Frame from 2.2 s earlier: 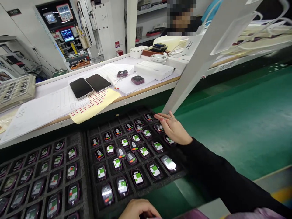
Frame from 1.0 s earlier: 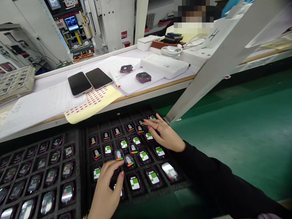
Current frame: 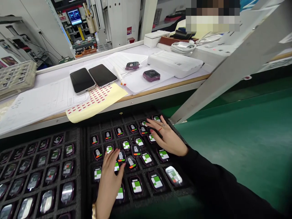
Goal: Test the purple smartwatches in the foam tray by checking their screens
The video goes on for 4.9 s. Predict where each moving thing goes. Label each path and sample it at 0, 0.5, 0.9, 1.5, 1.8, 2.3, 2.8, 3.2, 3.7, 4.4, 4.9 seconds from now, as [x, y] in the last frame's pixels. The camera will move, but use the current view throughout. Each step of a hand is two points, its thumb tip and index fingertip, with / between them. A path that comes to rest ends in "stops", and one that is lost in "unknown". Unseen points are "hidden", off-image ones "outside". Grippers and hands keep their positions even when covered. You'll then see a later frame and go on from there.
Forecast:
left hand: [121, 162]/[120, 150] [121, 163]/[120, 152] [122, 166]/[119, 152] [118, 166]/[117, 153] [111, 167]/[115, 160] [107, 185]/[112, 178] outside outside outside outside outside
right hand: [151, 130]/[145, 119] [143, 136]/[133, 126] [125, 141]/[117, 130] [123, 144]/[110, 132] [117, 144]/[101, 133] [105, 151]/[91, 141] [112, 165]/[91, 154] [109, 167]/[91, 157] [113, 172]/[97, 164] [105, 170]/[89, 157] [101, 154]/[88, 141]

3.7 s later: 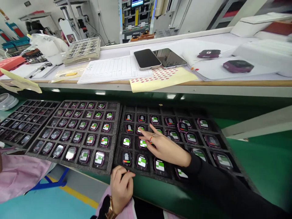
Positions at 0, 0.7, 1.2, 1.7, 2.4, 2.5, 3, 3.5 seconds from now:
right hand: [147, 141]/[136, 128] [136, 138]/[130, 121] [134, 126]/[127, 111] [152, 124]/[144, 110] [150, 134]/[145, 120] [150, 140]/[146, 124] [155, 138]/[150, 126] [189, 146]/[185, 137]

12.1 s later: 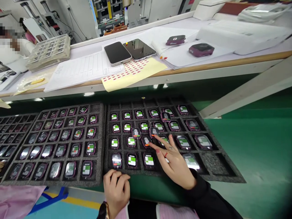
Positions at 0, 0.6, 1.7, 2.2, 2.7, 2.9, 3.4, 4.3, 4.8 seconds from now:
left hand: [122, 176]/[129, 178] [119, 177]/[125, 174] [120, 178]/[127, 179] [120, 178]/[127, 178] [119, 178]/[125, 175] [119, 178]/[125, 175] [119, 181]/[127, 182] [118, 176]/[124, 174] [118, 177]/[125, 175]
right hand: [158, 151]/[148, 146] [168, 154]/[156, 146] [170, 153]/[157, 148] [146, 148]/[136, 136] [151, 147]/[140, 136] [153, 147]/[141, 138] [157, 148]/[144, 141] [158, 149]/[146, 148] [158, 149]/[146, 149]

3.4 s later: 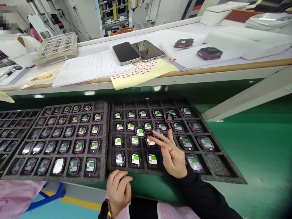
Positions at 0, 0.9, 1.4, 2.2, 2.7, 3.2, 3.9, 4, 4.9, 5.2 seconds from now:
purple smartwatch with text screen: [195, 127] [195, 127] [195, 127] [195, 127] [195, 127] [198, 125] [204, 125] [210, 123] [195, 106] [207, 106]
left hand: [123, 179]/[131, 179] [121, 174]/[128, 171] [122, 175]/[129, 173] [123, 173]/[131, 175] [123, 172]/[131, 175] [123, 171]/[131, 174] [123, 172]/[131, 175] [123, 173]/[131, 175] [141, 142]/[140, 129] [142, 137]/[143, 126]
right hand: [162, 146]/[151, 139] [164, 147]/[152, 146] [164, 147]/[152, 147] [173, 147]/[157, 147] [214, 119]/[204, 125] [202, 117]/[198, 121] [212, 121]/[208, 124] [220, 120]/[214, 123] [217, 90]/[181, 96] [242, 89]/[188, 94]

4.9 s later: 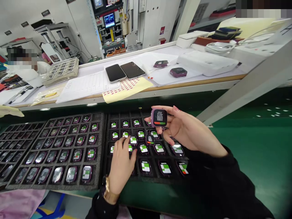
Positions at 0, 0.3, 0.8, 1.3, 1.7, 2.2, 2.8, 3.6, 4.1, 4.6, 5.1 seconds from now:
purple smartwatch with text screen: [159, 117] [163, 118] [184, 108] [185, 104] [176, 106] [159, 114] [148, 117] [157, 123] stops
purple smartwatch: [133, 141] [134, 140] [133, 132] [126, 113] [127, 113] stops
left hand: [133, 149]/[131, 137] [135, 145]/[136, 135] [135, 137]/[133, 127] [131, 111]/[128, 108] [146, 112]/[144, 102] [157, 125]/[156, 102] [153, 127]/[151, 106] [163, 134]/[160, 110] [165, 136]/[162, 109] [162, 134]/[162, 108] [153, 130]/[161, 106]
right hand: [168, 106]/[153, 109] [175, 107]/[153, 109] [197, 98]/[171, 98] [196, 95]/[173, 94] [186, 99]/[166, 97] [165, 105]/[151, 105] [153, 113]/[142, 108] [165, 121]/[148, 121] [165, 118]/[148, 109] [162, 134]/[147, 110] [161, 131]/[146, 108]

